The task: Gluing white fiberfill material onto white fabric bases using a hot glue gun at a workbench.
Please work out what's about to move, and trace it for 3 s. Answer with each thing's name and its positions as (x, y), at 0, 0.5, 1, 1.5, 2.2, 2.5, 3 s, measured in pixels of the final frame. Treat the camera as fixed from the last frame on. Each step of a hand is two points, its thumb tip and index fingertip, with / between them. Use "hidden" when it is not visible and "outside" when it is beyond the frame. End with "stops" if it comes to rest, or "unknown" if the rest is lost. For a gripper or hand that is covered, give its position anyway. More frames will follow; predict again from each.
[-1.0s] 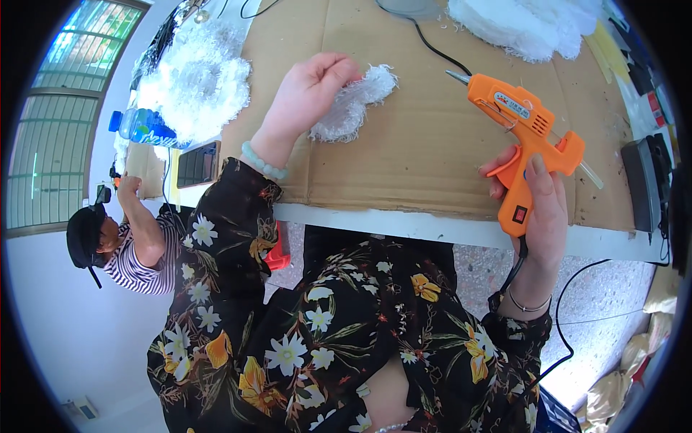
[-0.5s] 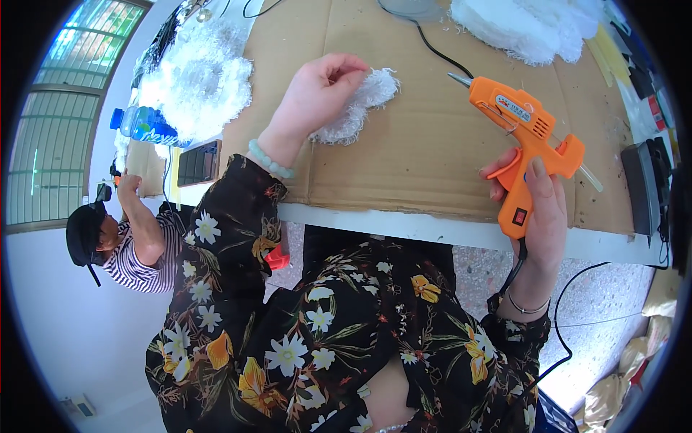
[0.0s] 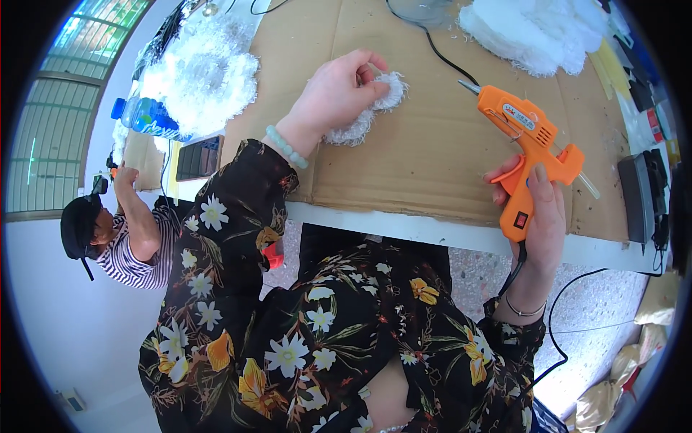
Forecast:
orange hot glue gun: (533, 146) (533, 143) (536, 143) (538, 141) (534, 135) (547, 129) (562, 118)
left hand: (386, 86)/(378, 68) (383, 68)/(380, 64) (387, 88)/(380, 86) (371, 123)/(372, 69) (347, 70)/(354, 57) (298, 72)/(308, 65) (330, 78)/(325, 61)
right hand: (539, 162)/(507, 156) (543, 159)/(510, 155) (546, 161)/(514, 159) (548, 161)/(516, 159) (544, 154)/(513, 151) (553, 143)/(523, 141) (568, 131)/(542, 125)

